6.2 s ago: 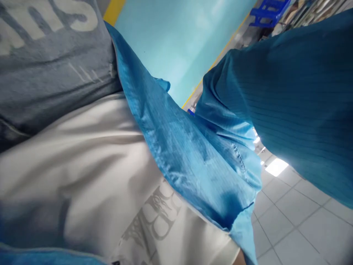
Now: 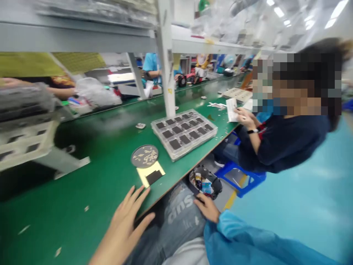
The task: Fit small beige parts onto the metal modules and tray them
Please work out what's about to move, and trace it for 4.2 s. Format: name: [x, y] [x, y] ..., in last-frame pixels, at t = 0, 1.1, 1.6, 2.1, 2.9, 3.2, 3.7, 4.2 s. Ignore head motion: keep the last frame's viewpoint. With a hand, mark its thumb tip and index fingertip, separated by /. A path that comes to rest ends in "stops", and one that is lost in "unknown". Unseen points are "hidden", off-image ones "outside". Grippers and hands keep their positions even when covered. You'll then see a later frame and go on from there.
black tweezers: hidden [166, 172] [165, 170] [169, 172] [154, 172] [154, 176] stops
right hand: [195, 201]/[196, 203] [166, 176]/[162, 167] [166, 174]/[161, 168] [164, 175]/[162, 165] [156, 176]/[151, 168] [155, 178]/[152, 174] [151, 180]/[149, 175] [153, 177]/[152, 178]

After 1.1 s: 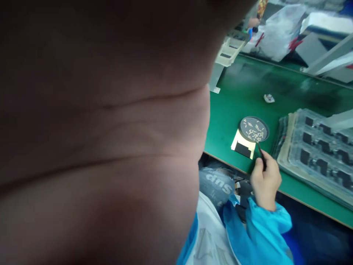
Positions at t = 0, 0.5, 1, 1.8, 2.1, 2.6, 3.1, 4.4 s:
black tweezers: [262, 156] [265, 155] [263, 159] [253, 144] [248, 146] [246, 143] [250, 145] [246, 150]
small white metal module: hidden hidden hidden hidden hidden hidden [219, 107] [221, 120]
right hand: [261, 159]/[263, 149] [264, 158]/[261, 148] [258, 156]/[263, 147] [251, 148]/[254, 138] [248, 148]/[248, 143] [245, 146]/[246, 140] [252, 147]/[247, 145] [242, 150]/[243, 147]

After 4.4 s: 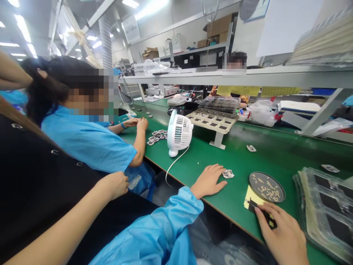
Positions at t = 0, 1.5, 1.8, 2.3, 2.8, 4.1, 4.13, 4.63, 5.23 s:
small white metal module: [228, 174] [228, 174] [229, 174] [229, 173] [233, 178] [240, 166] stops
small white metal module: [251, 148] [251, 148] [251, 148] [251, 148] [251, 148] [239, 150] [240, 150] [236, 148] [238, 148]
left hand: [227, 183]/[228, 170] [227, 183]/[228, 171] [228, 184]/[229, 172] [227, 183]/[229, 171] [226, 182]/[231, 173] [244, 155]/[239, 147] [244, 155]/[239, 148] [244, 156]/[236, 148] [243, 152]/[237, 150]

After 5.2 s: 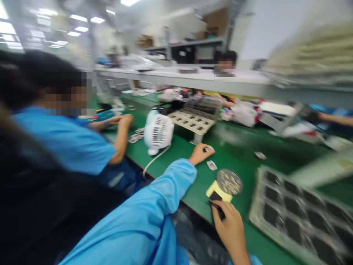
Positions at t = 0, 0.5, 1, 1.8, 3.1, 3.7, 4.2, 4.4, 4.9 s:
black tweezers: [218, 209] [216, 200] [239, 205] [254, 217] [249, 216] [238, 195] [235, 194] [239, 196] [233, 196]
small white metal module: [209, 149] [213, 145] [227, 159] [234, 182] [231, 176] [216, 178] stops
left hand: [217, 153]/[212, 150] [213, 146]/[211, 143] [228, 165]/[226, 152] [231, 189]/[245, 179] [229, 186]/[239, 174] [219, 183]/[219, 180] stops
right hand: [216, 208]/[213, 204] [217, 202]/[217, 200] [237, 208]/[234, 201] [244, 206]/[244, 202] [240, 207]/[237, 204] [229, 190]/[230, 189] [230, 191]/[231, 190] [230, 191]/[231, 189] [224, 191]/[226, 187]

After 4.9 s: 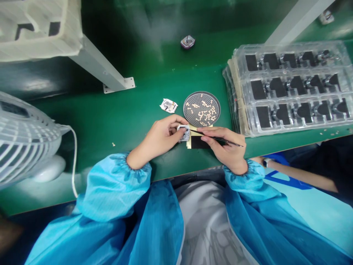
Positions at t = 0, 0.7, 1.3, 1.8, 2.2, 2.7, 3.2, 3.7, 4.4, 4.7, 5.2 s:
black tweezers: [216, 138] [228, 139] [228, 142] [230, 138] outside outside outside [169, 122] [181, 102] [189, 100] [181, 109]
small white metal module: [184, 132] [187, 132] [184, 130] [177, 120] [181, 126] [180, 127] [168, 114] [148, 106] [158, 117] [159, 123] [158, 113]
small circuit board with black screen: hidden hidden hidden hidden hidden hidden hidden [162, 111] [161, 110] [165, 106] [160, 120]
left hand: [188, 130]/[187, 126] [192, 127]/[193, 121] [185, 120]/[189, 116] [181, 118]/[183, 107] [192, 126]/[186, 119] [191, 124]/[184, 119] [167, 106]/[166, 105] [150, 97]/[150, 99] [163, 117]/[166, 123] [155, 112]/[164, 112] [150, 116]/[158, 102]
right hand: [202, 139]/[203, 134] [210, 140]/[213, 135] [210, 142]/[213, 139] [223, 143]/[214, 144] outside [320, 63]/[330, 57] [329, 51]/[345, 47] [161, 132]/[166, 130] [165, 109]/[169, 114] [169, 107]/[173, 109] [163, 119]/[172, 124]

